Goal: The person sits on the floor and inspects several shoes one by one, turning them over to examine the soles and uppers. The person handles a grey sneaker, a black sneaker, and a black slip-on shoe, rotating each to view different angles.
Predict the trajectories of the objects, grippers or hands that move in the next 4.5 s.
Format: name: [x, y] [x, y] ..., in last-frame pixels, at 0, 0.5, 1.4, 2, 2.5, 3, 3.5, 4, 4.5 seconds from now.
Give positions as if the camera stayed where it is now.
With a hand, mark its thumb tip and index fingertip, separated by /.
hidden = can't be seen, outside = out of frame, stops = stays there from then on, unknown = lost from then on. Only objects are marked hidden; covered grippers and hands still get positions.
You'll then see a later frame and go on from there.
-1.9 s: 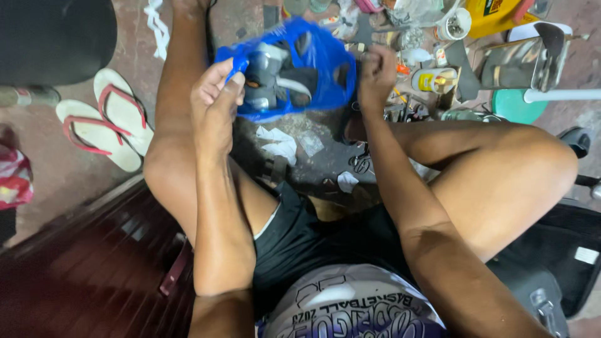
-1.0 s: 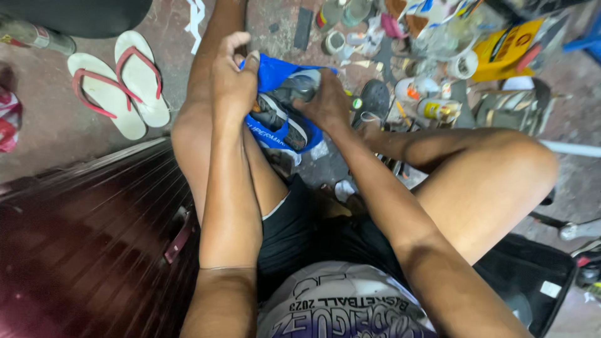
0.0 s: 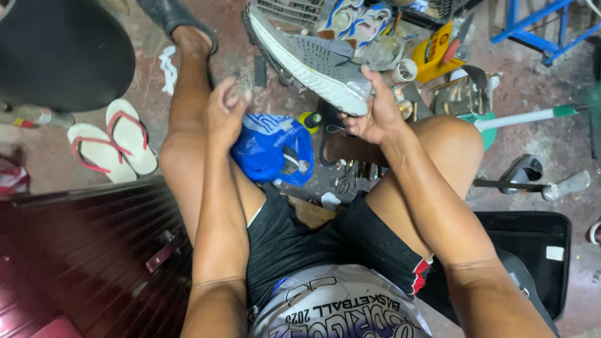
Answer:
grey knit sneaker: [310, 66] [276, 97] [284, 84] [292, 82] [289, 91] [296, 86] [325, 85] [322, 98] [312, 102]
left hand: [244, 95]/[230, 76] [255, 91]/[221, 77] [237, 97]/[247, 73] [247, 107]/[245, 71] [240, 112]/[239, 61] [237, 103]/[253, 69] [268, 120]/[286, 103] [268, 114]/[294, 118] [248, 97]/[284, 95]
right hand: [367, 66]/[338, 92] [330, 87]/[307, 111] [335, 89]/[333, 67] [343, 85]/[342, 62] [335, 109]/[339, 67] [346, 82]/[348, 60] [375, 64]/[366, 79] [368, 69]/[359, 91] [368, 73]/[364, 111]

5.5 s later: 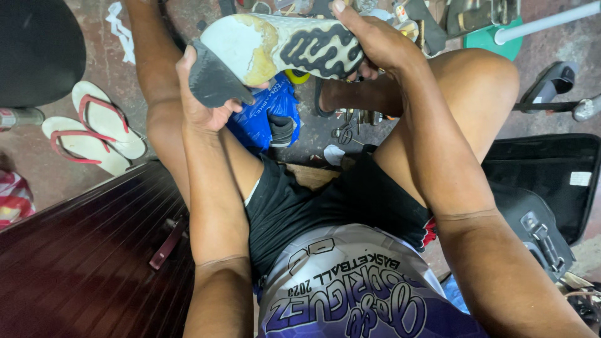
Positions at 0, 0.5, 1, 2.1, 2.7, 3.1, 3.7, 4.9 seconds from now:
grey knit sneaker: [280, 49] [262, 29] [256, 32] [257, 37] [273, 31] [303, 32] [313, 39] [331, 48]
left hand: [182, 46]/[243, 40] [174, 51]/[207, 16] [169, 57]/[196, 11] [178, 62]/[195, 10] [196, 66]/[218, 21] [253, 93]/[249, 23] [300, 96]/[251, 24] [374, 104]/[329, 51]
right hand: [339, 6]/[337, 52] [317, 45]/outside [311, 58]/[324, 10] [311, 61]/[311, 1] [327, 32]/outside [357, 8]/outside outside [311, 7]/[288, 16]

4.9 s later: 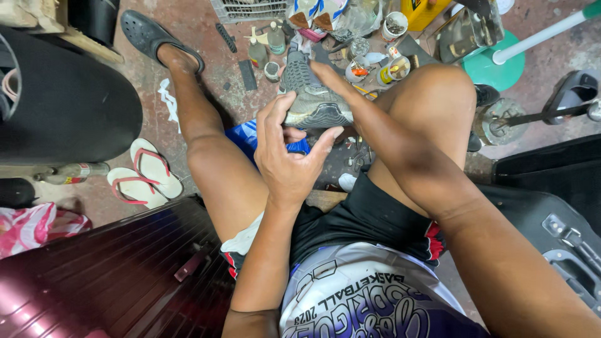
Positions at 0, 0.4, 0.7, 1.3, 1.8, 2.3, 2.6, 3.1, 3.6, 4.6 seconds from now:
grey knit sneaker: [310, 92] [338, 104] [334, 101] [291, 84] [266, 77] [245, 84] [241, 86] [246, 85] [252, 82] [285, 71]
black sneaker with white midsole: [298, 165] [298, 165] [298, 165] [298, 165] [298, 165] [298, 165] [298, 165] [298, 165] [298, 165] [296, 143]
left hand: [339, 129]/[290, 93] [352, 135]/[306, 99] [348, 132]/[302, 97] [288, 111]/[244, 87] [254, 110]/[231, 94] [208, 103]/[213, 90] [204, 88]/[203, 83] [214, 86]/[215, 84] [228, 100]/[231, 106] [298, 120]/[297, 132]
right hand: [298, 64]/[282, 74] [302, 61]/[283, 66] [300, 61]/[282, 61] [309, 52]/[298, 64] [308, 47]/[307, 47] [306, 61]/[311, 41] [338, 53]/[345, 45] [317, 64]/[314, 34] [316, 74]/[308, 36] [315, 76]/[313, 49]

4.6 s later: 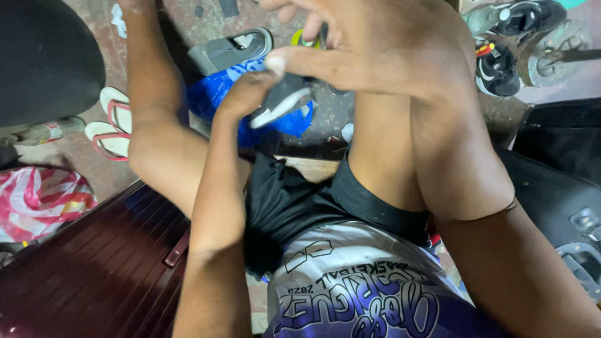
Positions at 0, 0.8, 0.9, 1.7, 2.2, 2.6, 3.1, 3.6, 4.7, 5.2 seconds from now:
black sneaker with white midsole: [280, 100] [188, 55] [176, 57] [157, 97] [84, 164] [98, 148] [80, 153] [92, 139] [161, 123] [175, 107]
left hand: [278, 73]/[279, 85] [118, 52]/[173, 55] [111, 58]/[168, 54] [104, 95]/[114, 61] outside/[16, 155] [79, 96]/[71, 113] outside/[23, 139] outside/[23, 169] [133, 131]/[147, 100] [141, 138]/[141, 98]
right hand: [278, 59]/[274, 4] [202, 90]/outside [194, 87]/outside [198, 84]/[160, 50] [193, 94]/[193, 96] [178, 85]/[169, 80] [168, 71]/[159, 60] outside/[163, 18] [163, 110]/[123, 30] [205, 22]/outside

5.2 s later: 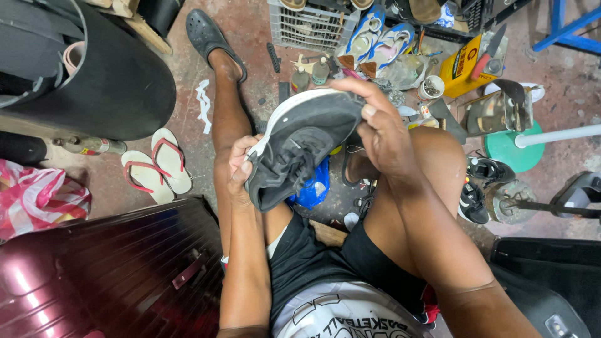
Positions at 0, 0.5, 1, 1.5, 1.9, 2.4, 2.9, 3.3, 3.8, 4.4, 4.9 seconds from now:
black sneaker with white midsole: [302, 146] [286, 100] [307, 119] [316, 127] [323, 128] [333, 150] [333, 168] [334, 174] [350, 178] [373, 193] [373, 199]
left hand: [247, 164]/[256, 140] [246, 130]/[256, 110] [314, 148]/[277, 123] [318, 148]/[289, 117] [307, 140]/[298, 121] [313, 140]/[305, 145] [324, 176]/[306, 168] [317, 171]/[304, 159] [327, 196]/[319, 185] [362, 233]/[346, 217] [351, 227]/[348, 217]
right hand: [366, 108]/[336, 81] [296, 163]/[296, 130] [319, 112]/[314, 116] [345, 96]/[329, 104] [354, 98]/[340, 112] [345, 109]/[342, 133] [345, 117]/[350, 148] [343, 119]/[341, 147] [354, 167]/[346, 172] [374, 209]/[368, 200] [370, 211]/[372, 206]

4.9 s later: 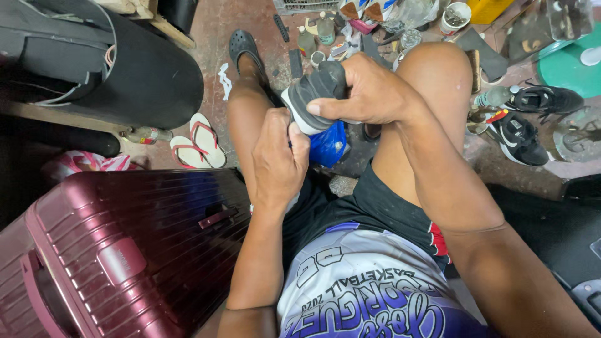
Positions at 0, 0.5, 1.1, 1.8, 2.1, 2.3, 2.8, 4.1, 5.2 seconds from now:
black sneaker with white midsole: [316, 98] [315, 54] [329, 66] [335, 57] [350, 56] [352, 51] [356, 54] [335, 86] [330, 88]
left hand: [297, 125]/[293, 117] [297, 76]/[289, 85] [298, 67]/[301, 79] [333, 80]/[307, 69] [338, 82]/[311, 63] [337, 71]/[315, 60] [342, 72]/[327, 60] [317, 81]/[312, 70] [313, 85]/[308, 66]
right hand: [316, 110]/[324, 109] [321, 64]/[321, 72] [338, 55]/[334, 69] [369, 31]/[348, 53] [403, 23]/[367, 45] [409, 20]/[367, 38] [400, 21]/[367, 47] [356, 42]/[344, 66] [351, 48]/[348, 69]

